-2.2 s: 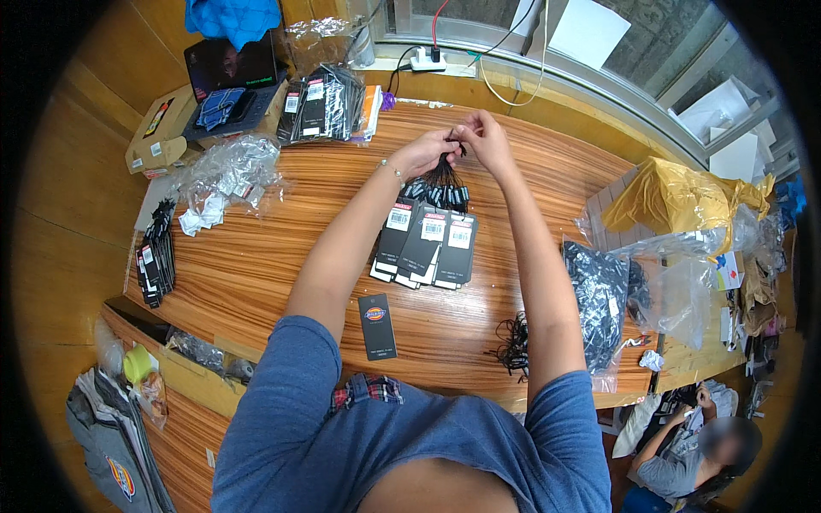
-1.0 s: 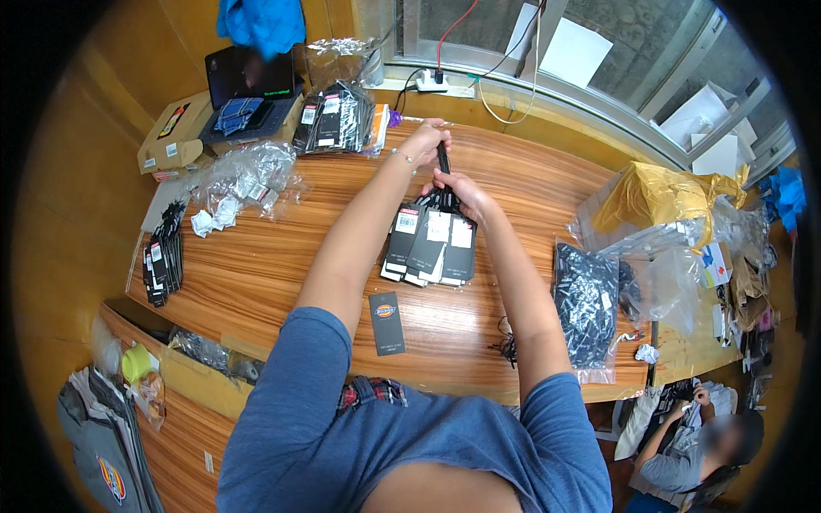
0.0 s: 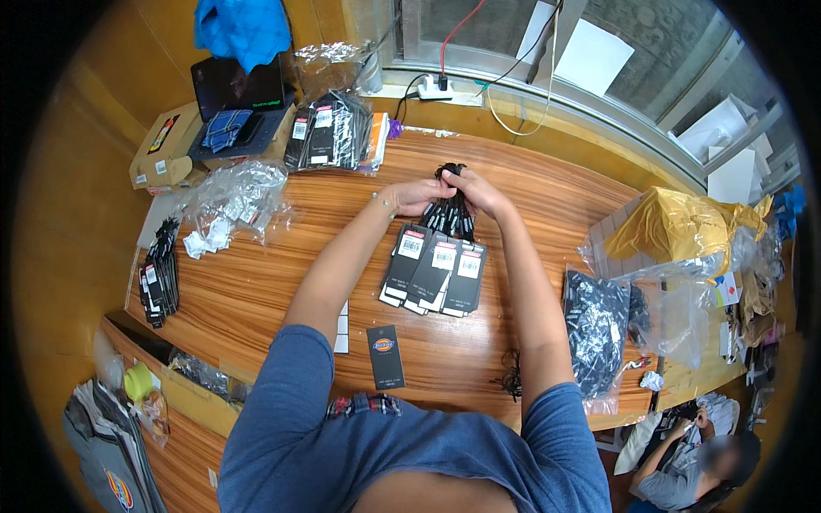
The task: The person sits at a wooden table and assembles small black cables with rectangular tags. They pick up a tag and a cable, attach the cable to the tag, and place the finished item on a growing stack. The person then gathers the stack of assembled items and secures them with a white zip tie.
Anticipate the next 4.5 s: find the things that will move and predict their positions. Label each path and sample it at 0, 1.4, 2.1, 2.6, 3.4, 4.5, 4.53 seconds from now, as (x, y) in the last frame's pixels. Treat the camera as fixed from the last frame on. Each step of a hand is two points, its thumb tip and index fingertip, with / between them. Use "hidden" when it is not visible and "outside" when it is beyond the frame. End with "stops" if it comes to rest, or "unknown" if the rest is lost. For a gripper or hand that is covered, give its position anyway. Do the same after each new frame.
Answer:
bundle of black tags with cords: (437, 253) (439, 259) (437, 258) (439, 256) (433, 250) (199, 347) (198, 349)
left hand: (456, 192)/(468, 201) (461, 191)/(465, 203) (459, 188)/(458, 196) (466, 184)/(463, 196) (456, 160)/(450, 177) (153, 281)/(176, 287) (151, 283)/(172, 289)
right hand: (445, 172)/(450, 195) (475, 187)/(473, 185) (492, 184)/(491, 184) (493, 182)/(492, 184) (492, 181)/(490, 182) (478, 166)/(474, 167) (470, 167)/(466, 167)

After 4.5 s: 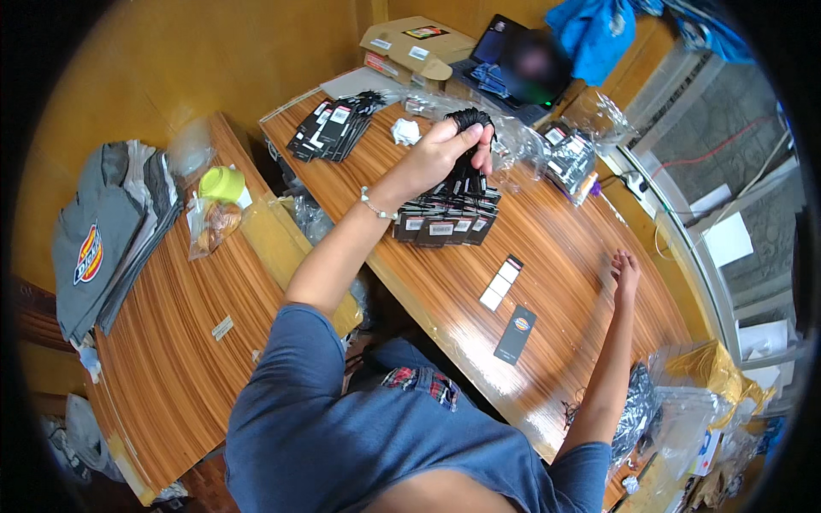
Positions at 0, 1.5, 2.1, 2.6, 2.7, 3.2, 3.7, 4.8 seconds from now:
bundle of black tags with cords: (450, 205) (461, 248) (471, 249) (479, 249) (480, 249) (482, 252) (485, 257) (462, 243)
left hand: (483, 124)/(485, 146) (520, 227)/(503, 235) (527, 222)/(507, 228) (530, 208)/(498, 212) (526, 206)/(496, 210) (521, 198)/(509, 217) (508, 187)/(495, 213) (507, 191)/(485, 213)
right hand: (623, 253)/(619, 251) (524, 240)/(533, 231) (511, 234)/(518, 205) (525, 209)/(514, 231) (530, 201)/(522, 230) (536, 192)/(537, 221) (539, 196)/(547, 227) (548, 223)/(545, 211)

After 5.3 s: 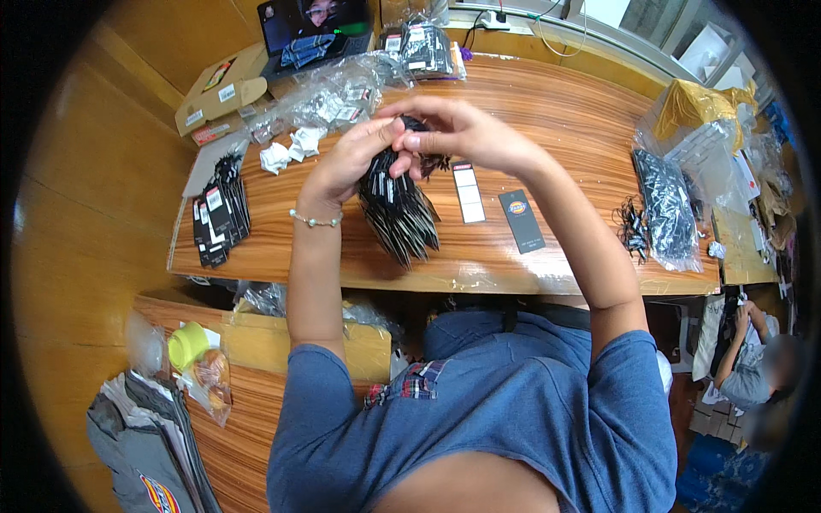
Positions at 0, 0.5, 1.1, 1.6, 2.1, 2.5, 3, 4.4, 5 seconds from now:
bundle of black tags with cords: (398, 200) (402, 209) (393, 217) (400, 219) (399, 216) (386, 209) (397, 205) (210, 433) (180, 388)
left hand: (403, 114)/(403, 149) (419, 128)/(412, 160) (426, 123)/(433, 148) (442, 142)/(442, 171) (428, 131)/(424, 162) (414, 130)/(413, 160) (413, 135)/(406, 170) (126, 464)/(142, 459) (112, 412)/(134, 407)
right hand: (411, 141)/(387, 115) (486, 124)/(479, 120) (422, 138)/(409, 120) (446, 157)/(447, 148) (468, 137)/(473, 138) (412, 141)/(390, 117) (442, 145)/(441, 140) (322, 332)/(312, 321) (308, 303)/(317, 316)

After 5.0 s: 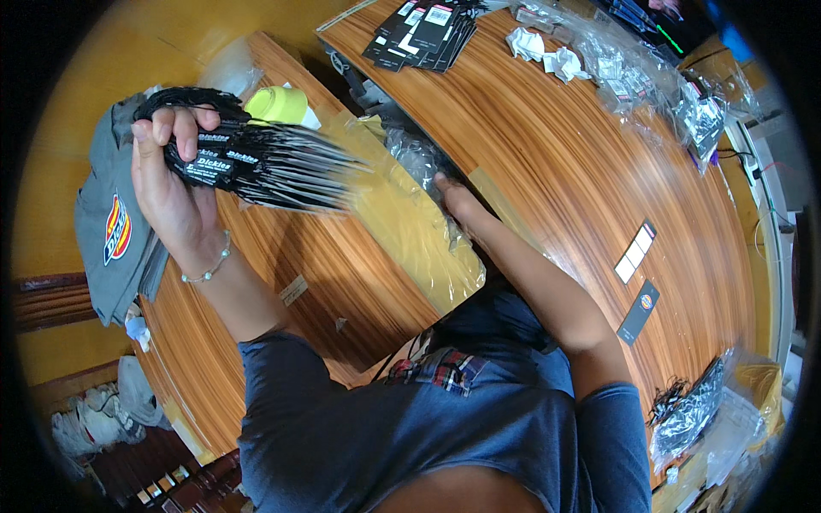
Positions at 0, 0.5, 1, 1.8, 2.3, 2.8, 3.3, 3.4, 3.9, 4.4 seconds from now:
bundle of black tags with cords: (250, 156) (259, 137) (231, 178) (267, 149) (297, 126) (372, 145) (522, 156) (539, 153) (606, 189) (643, 310)
long white tie strip: hidden hidden hidden hidden (494, 256) (509, 275) (643, 338) (657, 339) (704, 343) (670, 325)
left hand: (130, 130)/(166, 139) (142, 100)/(175, 105) (137, 91)/(191, 80) (186, 59)/(223, 65) (175, 67)/(206, 76) (233, 40)/(277, 63) outside/(478, 23) outside/(504, 28) (617, 16)/(608, 76) (701, 191)/(669, 227)
right hand: (428, 176)/(420, 192) (425, 186)/(430, 184) (475, 173)/(476, 171) (483, 198)/(483, 193) (498, 251)/(499, 251) (521, 339)/(517, 337) (694, 369)/(694, 359) (709, 377)/(711, 365) (765, 381)/(765, 380) (702, 321)/(704, 313)

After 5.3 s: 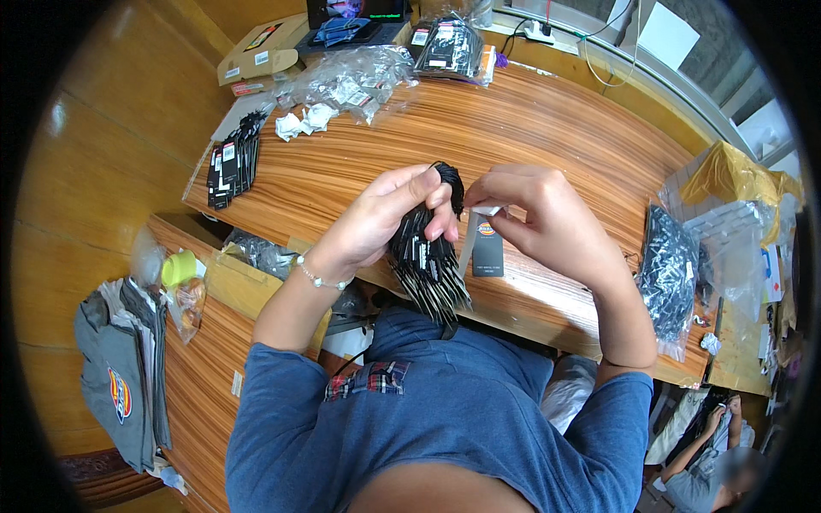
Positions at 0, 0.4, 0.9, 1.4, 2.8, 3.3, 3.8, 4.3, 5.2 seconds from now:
bundle of black tags with cords: (430, 259) (443, 277) (512, 299) (524, 321) (297, 242) (337, 209) (365, 225) (383, 235) (406, 217)
long white tie strip: (472, 231) (486, 248) hidden hidden hidden (356, 177) (376, 122) (395, 133) (423, 132)
left hand: (430, 161)/(426, 205) (435, 173)/(437, 218) (528, 218)/(520, 256) (533, 235)/(520, 282) (236, 169)/(261, 195) (310, 104)/(323, 139) (358, 126)/(364, 160) (380, 135)/(395, 160) (414, 122)/(428, 140)
right hand: (496, 213)/(481, 197) (507, 248)/(497, 236) (551, 260)/(551, 253) (525, 281)/(528, 273) (308, 182)/(301, 181) (381, 174)/(374, 163) (370, 124)/(374, 117) (388, 149)/(390, 136) (441, 110)/(449, 104)

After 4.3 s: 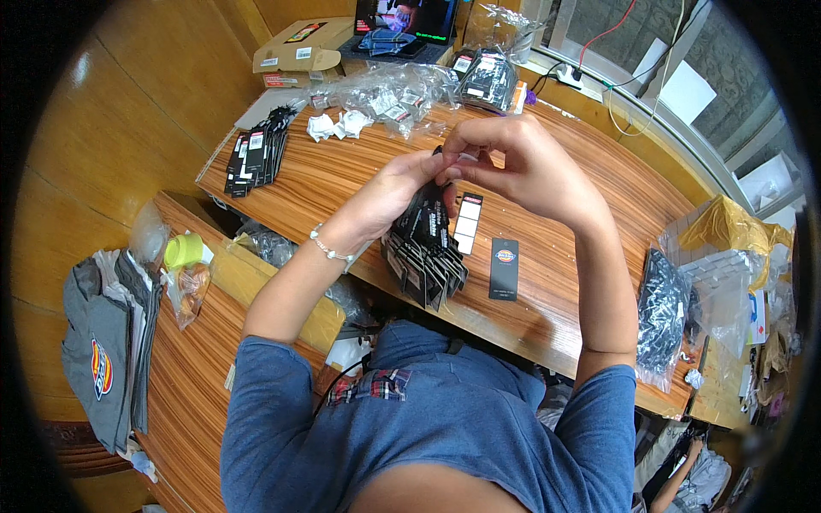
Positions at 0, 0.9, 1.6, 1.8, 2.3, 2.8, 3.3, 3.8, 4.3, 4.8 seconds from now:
bundle of black tags with cords: (426, 249) (443, 235) stops
long white tie strip: (464, 158) (479, 160) (484, 156) (482, 154) (470, 153) (473, 155) (471, 155) (472, 154) (476, 156) (479, 156)
left hand: (440, 155)/(446, 180) (464, 148)/(472, 167) (473, 159)/(480, 183) (482, 166)/(486, 189) (481, 163)/(481, 187) (485, 167)/(483, 189) stops
right hand: (456, 171)/(458, 159) (500, 144)/(506, 140) (495, 122)/(500, 123) (477, 125)/(480, 123) (485, 176)/(470, 160) (495, 175)/(494, 170) (491, 179)/(492, 169) (490, 173)/(478, 161) (497, 172)/(496, 166) (498, 179)/(496, 167)

